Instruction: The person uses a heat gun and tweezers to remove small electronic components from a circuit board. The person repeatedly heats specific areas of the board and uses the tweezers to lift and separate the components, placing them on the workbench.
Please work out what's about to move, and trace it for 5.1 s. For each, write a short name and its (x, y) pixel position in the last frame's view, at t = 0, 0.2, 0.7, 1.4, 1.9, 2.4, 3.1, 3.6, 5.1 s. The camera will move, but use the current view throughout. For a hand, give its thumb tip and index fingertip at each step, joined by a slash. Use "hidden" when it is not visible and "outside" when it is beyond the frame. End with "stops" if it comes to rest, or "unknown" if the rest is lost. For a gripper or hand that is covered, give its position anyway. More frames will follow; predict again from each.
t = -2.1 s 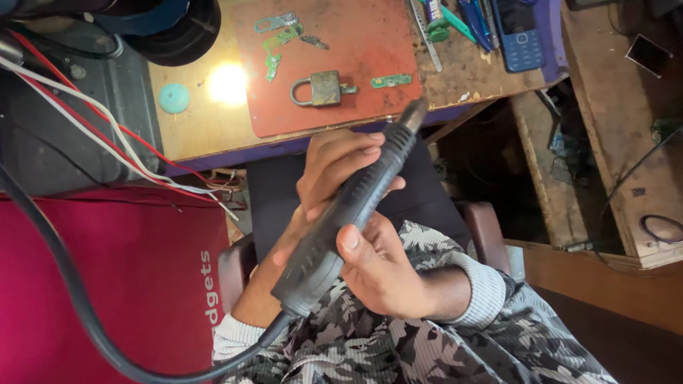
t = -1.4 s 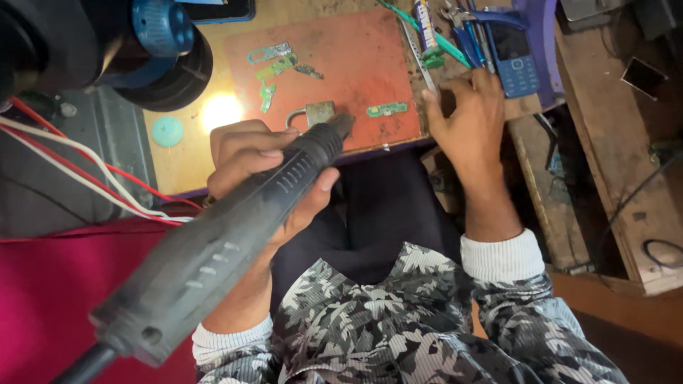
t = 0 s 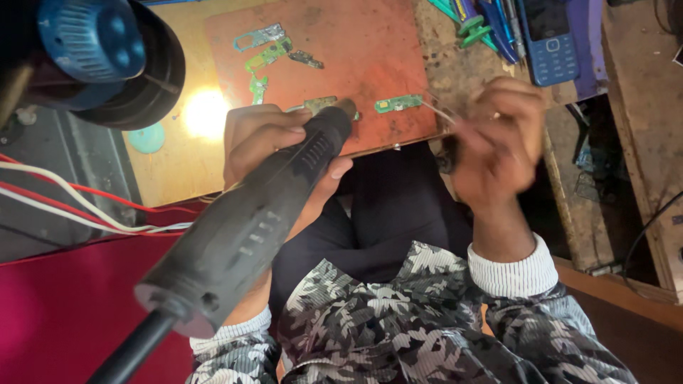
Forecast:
black heat gun: (256, 213) (252, 211) (245, 222) (272, 211) (273, 202) (247, 208) (262, 209) (282, 202) (300, 185)
metal tweezers: (441, 113) (436, 127) (419, 178) (354, 372) hidden hidden (384, 153) (381, 178) (384, 188)
left hand: (349, 155)/(295, 127) (349, 156)/(292, 125) (352, 160)/(295, 134) (354, 151)/(295, 127) (340, 160)/(288, 135) (331, 153)/(271, 130) (334, 158)/(280, 135) (355, 162)/(302, 134) (357, 170)/(309, 146)
right hand: (449, 125)/(463, 120) (515, 283)/(489, 244) outside/(479, 373) (367, 363)/(399, 344) (464, 131)/(468, 140) (479, 131)/(475, 135) (408, 152)/(405, 153) (375, 162)/(378, 158) (373, 156)/(373, 158)

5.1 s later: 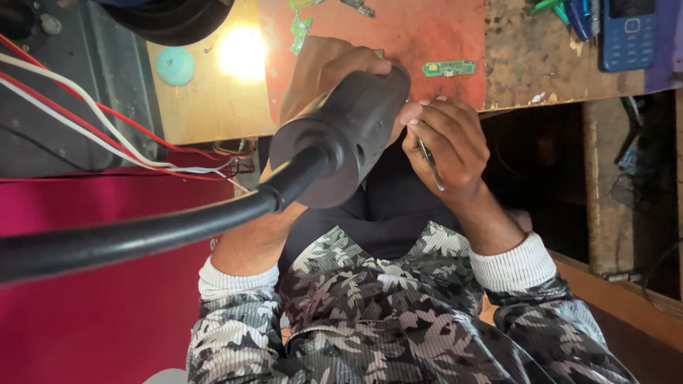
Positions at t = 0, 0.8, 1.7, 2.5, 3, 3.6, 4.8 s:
black heat gun: (347, 130) (329, 152) (330, 147) (336, 149) (342, 139) (341, 140) (341, 147)
metal tweezers: (426, 151) (420, 145) (419, 132) (419, 131) stops
left hand: (406, 123)/(367, 85) (411, 111)/(377, 74) (394, 108)/(355, 84) (398, 118)/(353, 92) (397, 108)/(354, 83) (400, 108)/(353, 84) (402, 112)/(356, 88)

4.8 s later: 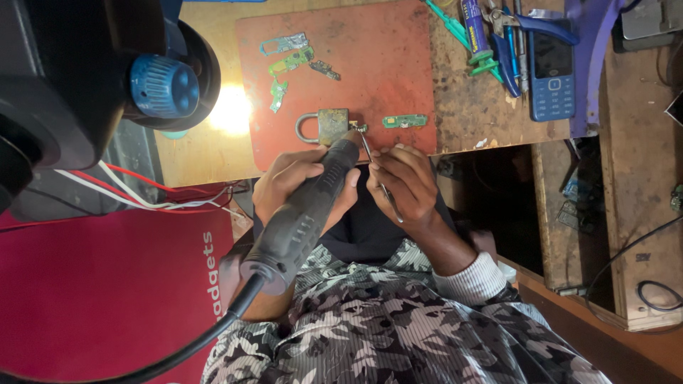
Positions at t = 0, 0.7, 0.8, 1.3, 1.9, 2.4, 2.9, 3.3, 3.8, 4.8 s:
black heat gun: (305, 209) (305, 209) (305, 209) (310, 206) (311, 206) (314, 204) (314, 204) (317, 204) (308, 208) (318, 200)

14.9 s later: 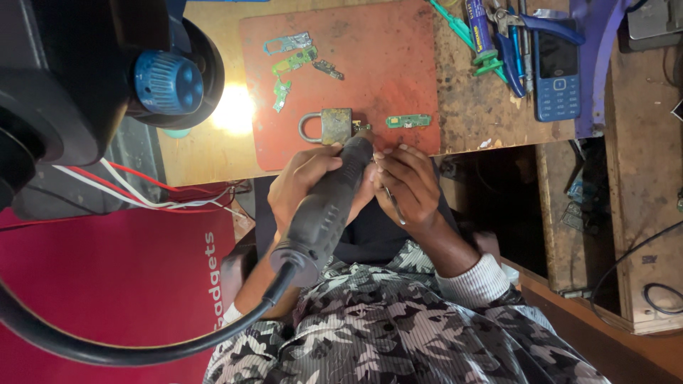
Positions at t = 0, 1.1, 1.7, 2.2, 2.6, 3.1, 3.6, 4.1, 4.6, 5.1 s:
black heat gun: (326, 206) (325, 203) (320, 209) (314, 211) (298, 216) (289, 226) (310, 224) (340, 206) (356, 195) (359, 190)
metal tweezers: (385, 181) (385, 182) (385, 180) (388, 177) (408, 169) (404, 155) (432, 175) (426, 179) stops
tiny silver electronic component: (369, 127) (369, 127) (369, 127) (368, 129) (380, 121) (378, 109) stops
left hand: (375, 168)/(332, 155) (371, 166)/(329, 156) (368, 165)/(323, 157) (364, 168)/(318, 158) (349, 173)/(298, 175) (345, 175)/(291, 177) (367, 182)/(316, 176) (392, 169)/(353, 153) (405, 168)/(369, 148) (410, 162)/(373, 140)
right hand: (374, 173)/(381, 169) (374, 170)/(379, 167) (375, 169)/(379, 170) (378, 171)/(384, 171) (399, 157)/(407, 158) (397, 145)/(400, 142) (419, 159)/(430, 159) (418, 163)/(426, 171) (416, 163)/(423, 170) (412, 164)/(421, 172)

